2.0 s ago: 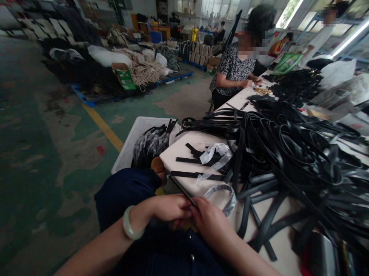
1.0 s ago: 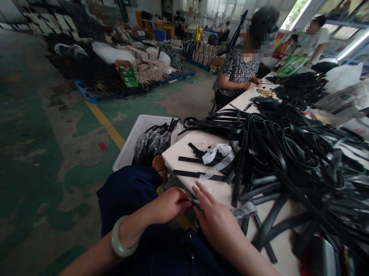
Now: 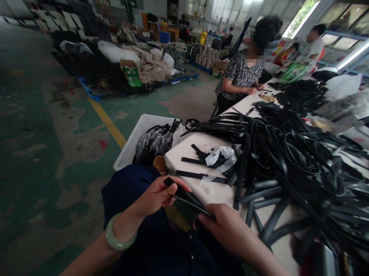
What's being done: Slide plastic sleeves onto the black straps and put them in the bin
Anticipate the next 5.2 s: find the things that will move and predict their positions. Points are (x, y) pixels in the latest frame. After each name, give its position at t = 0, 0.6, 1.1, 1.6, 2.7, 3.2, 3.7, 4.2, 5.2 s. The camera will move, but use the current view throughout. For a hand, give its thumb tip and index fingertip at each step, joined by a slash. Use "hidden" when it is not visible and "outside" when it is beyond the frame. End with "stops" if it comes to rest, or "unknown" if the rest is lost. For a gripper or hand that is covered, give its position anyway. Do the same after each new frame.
black strap: (199, 207) (189, 213) (135, 158) (142, 136) hidden hidden hidden hidden hidden
clear plastic sleeve: hidden hidden (156, 154) (144, 134) hidden hidden hidden hidden hidden
black strap: (244, 159) (244, 159) (244, 159) (244, 159) (244, 159) (241, 166) (264, 197) (280, 200) (252, 183)
clear plastic sleeve: (216, 174) (216, 174) (216, 174) (216, 174) (207, 205) (202, 193) stops
left hand: (178, 188)/(187, 193) (164, 174)/(168, 181) unknown
right hand: (202, 215)/(205, 226) (204, 221)/(207, 237) (192, 140)/(184, 143) (196, 149)/(192, 144) (197, 230)/(192, 219) (231, 183)/(235, 185) (236, 211)/(235, 207) (229, 205)/(231, 203) (215, 207)/(210, 204)

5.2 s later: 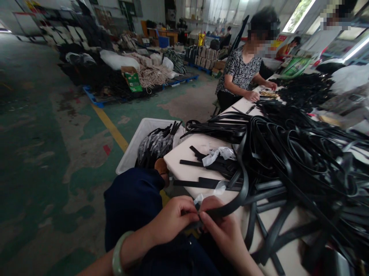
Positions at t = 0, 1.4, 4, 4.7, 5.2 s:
black strap: (243, 188) (276, 204) (247, 217) (234, 222) (185, 168)
clear plastic sleeve: (201, 199) (210, 222) (251, 219) (239, 221) (175, 170)
left hand: (202, 217)/(197, 225) (213, 225)/(205, 235) unknown
right hand: (210, 212)/(205, 209) (226, 223)/(216, 203) (217, 217)/(210, 219) (194, 215)/(192, 221) (219, 168)/(212, 163)

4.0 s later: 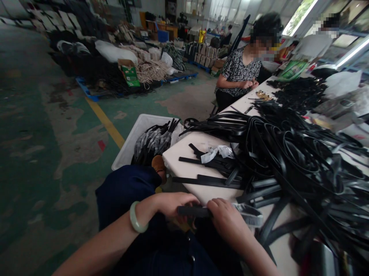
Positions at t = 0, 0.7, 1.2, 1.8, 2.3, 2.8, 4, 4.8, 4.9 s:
black strap: (245, 213) (234, 217) (188, 164) (139, 128) hidden hidden hidden hidden hidden
clear plastic sleeve: (248, 215) (238, 216) (177, 166) (137, 132) hidden hidden hidden hidden hidden
clear plastic sleeve: hidden hidden hidden hidden (228, 168) (210, 185) (199, 191) (195, 198) (196, 198)
right hand: (215, 213)/(209, 215) (194, 211)/(192, 217) (221, 164)/(213, 160) (176, 133)/(175, 126) (233, 180)/(230, 180) (211, 218)/(208, 223) (194, 198)/(193, 204) (191, 207)/(191, 215) (193, 207)/(192, 215)

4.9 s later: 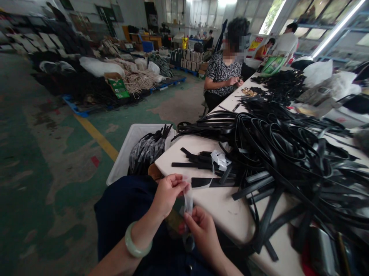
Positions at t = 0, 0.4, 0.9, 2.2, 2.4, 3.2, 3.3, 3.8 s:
clear plastic sleeve: (188, 203) (188, 204) (190, 209) (187, 213) (187, 213) (191, 216) (198, 214) (199, 219)
black strap: (254, 186) (254, 186) (254, 185) (253, 201) (254, 200) (252, 194) (247, 187) (262, 215)
left hand: (190, 182)/(186, 179) (191, 181)/(189, 184) (194, 208)/(191, 209) (194, 213)/(192, 215) (194, 213)/(193, 214) (196, 216)/(196, 218) (199, 218)/(199, 220) (201, 215)/(202, 217)
right hand: (185, 213)/(186, 222) (184, 215)/(185, 224) (244, 182)/(248, 192) (221, 206)/(224, 209) (220, 206)/(223, 207) (212, 213)/(215, 218) (206, 216)/(209, 220) (222, 209)/(219, 192)

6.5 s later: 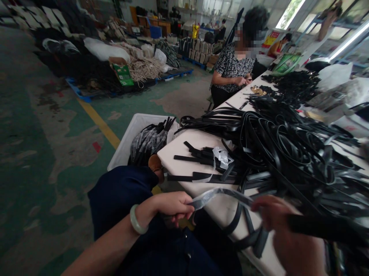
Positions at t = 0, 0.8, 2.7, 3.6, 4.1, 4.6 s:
clear plastic sleeve: (216, 192) (237, 208) hidden hidden hidden hidden
black strap: (242, 199) (236, 208) hidden hidden hidden hidden
left hand: (196, 215)/(188, 220) (170, 199)/(170, 204) unknown
right hand: (255, 209)/(245, 208) (209, 205)/(210, 208) (205, 165)/(205, 156) (226, 163)/(220, 153) (223, 162)/(221, 153) (221, 174)/(222, 157)

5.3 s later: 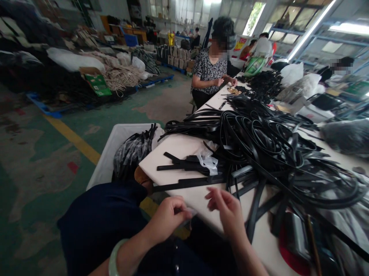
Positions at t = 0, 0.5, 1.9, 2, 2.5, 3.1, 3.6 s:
clear plastic sleeve: (187, 217) (184, 213) (185, 217) (186, 215) (195, 216) (195, 223) (194, 222)
black strap: (245, 170) (238, 172) (217, 195) (223, 193) (245, 205) (241, 204) (245, 206)
left hand: (192, 214)/(183, 221) (188, 221)/(179, 220) (192, 222)/(184, 233) (192, 221)/(184, 232) (198, 225)/(186, 234) (200, 224)/(190, 233) (199, 222)/(191, 229)
right hand: (216, 190)/(213, 192) (234, 174)/(238, 184) (210, 195)/(198, 193) (213, 195)/(201, 193) (207, 211)/(199, 204) (229, 204)/(214, 197) (236, 203)/(227, 187)

